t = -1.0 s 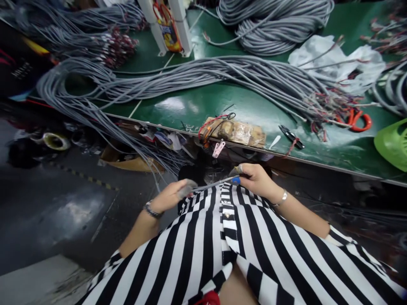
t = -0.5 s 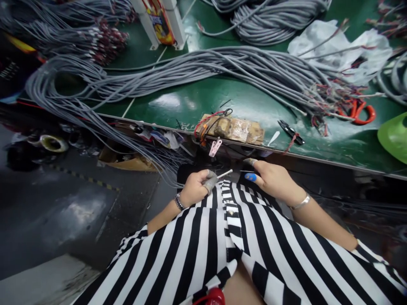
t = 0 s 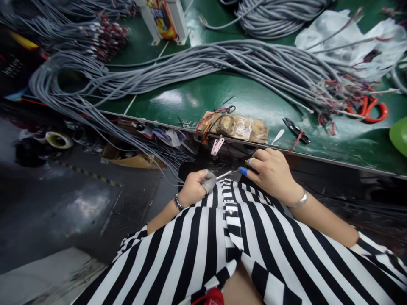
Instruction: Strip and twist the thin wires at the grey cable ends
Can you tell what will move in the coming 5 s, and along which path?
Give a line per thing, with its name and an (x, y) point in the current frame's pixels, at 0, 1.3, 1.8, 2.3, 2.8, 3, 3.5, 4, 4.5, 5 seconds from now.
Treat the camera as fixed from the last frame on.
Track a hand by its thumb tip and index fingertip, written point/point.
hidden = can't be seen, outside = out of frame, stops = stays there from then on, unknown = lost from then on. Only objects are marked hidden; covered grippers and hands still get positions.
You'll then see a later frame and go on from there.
grey cable with stripped end: (218, 178) (221, 178) (217, 170) (223, 173) (224, 176) (226, 179) (226, 179) (224, 173) (236, 179) (234, 179)
thin metal pick: (237, 171) (237, 176) (232, 180) (243, 165) (239, 170) (240, 174) (239, 174) (249, 156) (246, 179) (252, 176)
left hand: (214, 181)/(214, 183) (219, 182)/(222, 178) (218, 176)/(218, 174) (222, 178)/(219, 184) (225, 182)/(223, 186) (227, 183)/(225, 186) (228, 183)/(225, 187) (222, 179)/(221, 183) (230, 179)/(227, 182) (225, 181)/(224, 185)
right hand: (243, 168)/(253, 169) (242, 177)/(242, 178) (237, 184)/(236, 184) (254, 167)/(251, 164) (246, 173)/(246, 172) (244, 176)/(244, 176) (243, 177)/(244, 178) (253, 162)/(251, 165) (253, 178)/(256, 182) (258, 176)/(267, 178)

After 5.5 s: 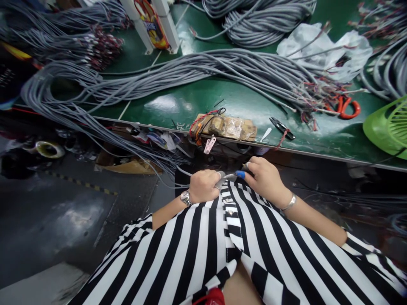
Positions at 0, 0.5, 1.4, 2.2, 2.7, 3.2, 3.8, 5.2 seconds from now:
grey cable with stripped end: (226, 176) (224, 176) (221, 171) (221, 175) (223, 176) (223, 178) (226, 183) (229, 184)
right hand: (239, 172)/(248, 176) (239, 174)/(245, 177) (243, 166)/(250, 169) (233, 169)/(241, 172) (237, 171)/(240, 172) (237, 171)/(240, 173) (235, 174)/(238, 176) (242, 183)/(245, 183)

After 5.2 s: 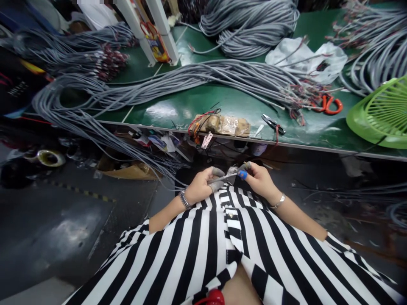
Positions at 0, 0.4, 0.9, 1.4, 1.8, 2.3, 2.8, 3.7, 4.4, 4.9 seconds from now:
grey cable with stripped end: (226, 176) (221, 177) (218, 179) (219, 179) (218, 178) (218, 179) (218, 177) (219, 179) (221, 178) (223, 174)
thin metal pick: (238, 169) (235, 158) (232, 172) (229, 175) (230, 175) (229, 176) (227, 174) (230, 171) (229, 173) (226, 179)
left hand: (224, 182)/(225, 176) (219, 181)/(219, 182) (215, 182)/(215, 184) (216, 183)/(217, 184) (214, 181)/(218, 180) (215, 182)/(217, 182) (215, 181)/(218, 179) (218, 184)/(219, 183) (217, 180)/(214, 185) (216, 177)/(214, 182)
right hand: (238, 174)/(242, 175) (236, 167)/(240, 168) (235, 173)/(240, 171) (230, 174)/(237, 178) (232, 177)/(238, 177) (234, 176)/(238, 176) (227, 176)/(231, 177) (232, 172)/(238, 174) (232, 175)/(236, 177) (229, 179)/(230, 179)

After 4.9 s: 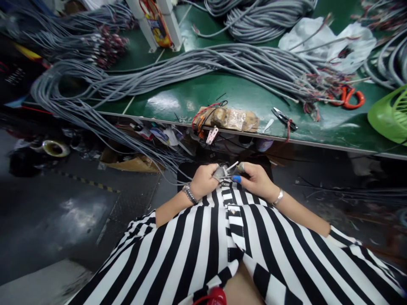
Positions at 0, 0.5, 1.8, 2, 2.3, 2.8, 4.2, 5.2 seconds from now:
grey cable with stripped end: (228, 171) (223, 169) (223, 177) (222, 174) (221, 175) (220, 174) (216, 164) (216, 153)
thin metal pick: (231, 176) (230, 181) (229, 162) (233, 164) (231, 167) (229, 168) (238, 157) (233, 146)
left hand: (220, 174)/(218, 179) (216, 170)/(213, 176) (219, 179)/(217, 183) (219, 178)/(215, 181) (219, 178)/(216, 180) (219, 178)/(214, 181) (216, 170)/(213, 173) (216, 157)/(217, 157)
right hand: (234, 177)/(235, 177) (232, 185)/(234, 186) (233, 166)/(239, 170) (239, 163)/(241, 164) (236, 169)/(240, 168) (231, 169)/(237, 173) (218, 167)/(223, 155) (222, 159)/(223, 151)

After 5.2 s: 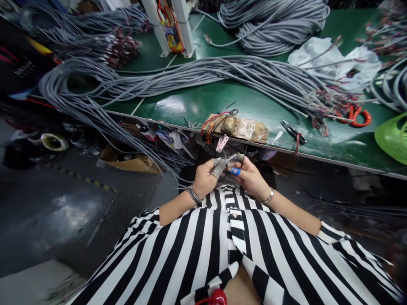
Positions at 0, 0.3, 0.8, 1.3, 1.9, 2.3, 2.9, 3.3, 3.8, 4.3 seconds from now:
grey cable with stripped end: (226, 162) (223, 161) (223, 168) (229, 161) (230, 166) (222, 172) (215, 171) (186, 170) (214, 152) (217, 154)
thin metal pick: (244, 157) (244, 154) (239, 157) (240, 151) (241, 153) (235, 154) (241, 152) (245, 150) hidden hidden
left hand: (225, 166)/(225, 165) (220, 161)/(217, 161) (216, 164)/(213, 161) (235, 171)/(233, 165) (225, 161)/(224, 161) (200, 157)/(202, 168) (213, 172)/(215, 181) (186, 175)/(194, 176) (214, 157)/(215, 159) (219, 157)/(218, 161)
right hand: (232, 169)/(233, 160) (233, 165)/(232, 161) (228, 169)/(228, 168) (234, 158)/(230, 161) (234, 161)/(229, 153) (230, 165)/(226, 168) (223, 174)/(223, 175) (243, 155)/(241, 157) (227, 136)/(227, 149) (222, 136)/(224, 145)

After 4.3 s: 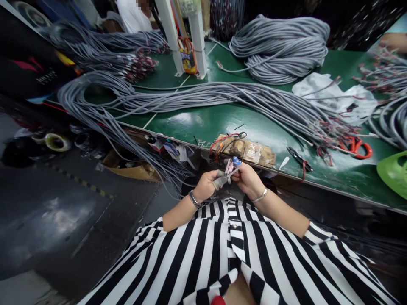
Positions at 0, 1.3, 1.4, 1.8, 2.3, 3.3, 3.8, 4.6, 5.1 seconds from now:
grey cable with stripped end: (226, 176) (219, 193) (221, 188) (225, 177) (229, 178) (225, 199) (213, 187) (222, 217) (224, 195)
thin metal pick: hidden hidden hidden hidden hidden (253, 182) (258, 176) (257, 175) (248, 175)
left hand: (228, 179)/(226, 182) (218, 197)/(218, 198) (219, 193)/(219, 192) (223, 181)/(223, 182) (228, 181)/(225, 183) (221, 204)/(221, 203) (211, 190)/(214, 194) (216, 212)/(216, 217) (219, 198)/(223, 196)
right hand: (232, 159)/(233, 167) (240, 163)/(234, 180) (238, 161)/(232, 175) (236, 161)/(235, 169) (235, 159)/(232, 170) (240, 190)/(241, 194) (245, 185)/(243, 184) (244, 182)/(244, 185) (242, 181)/(238, 186)

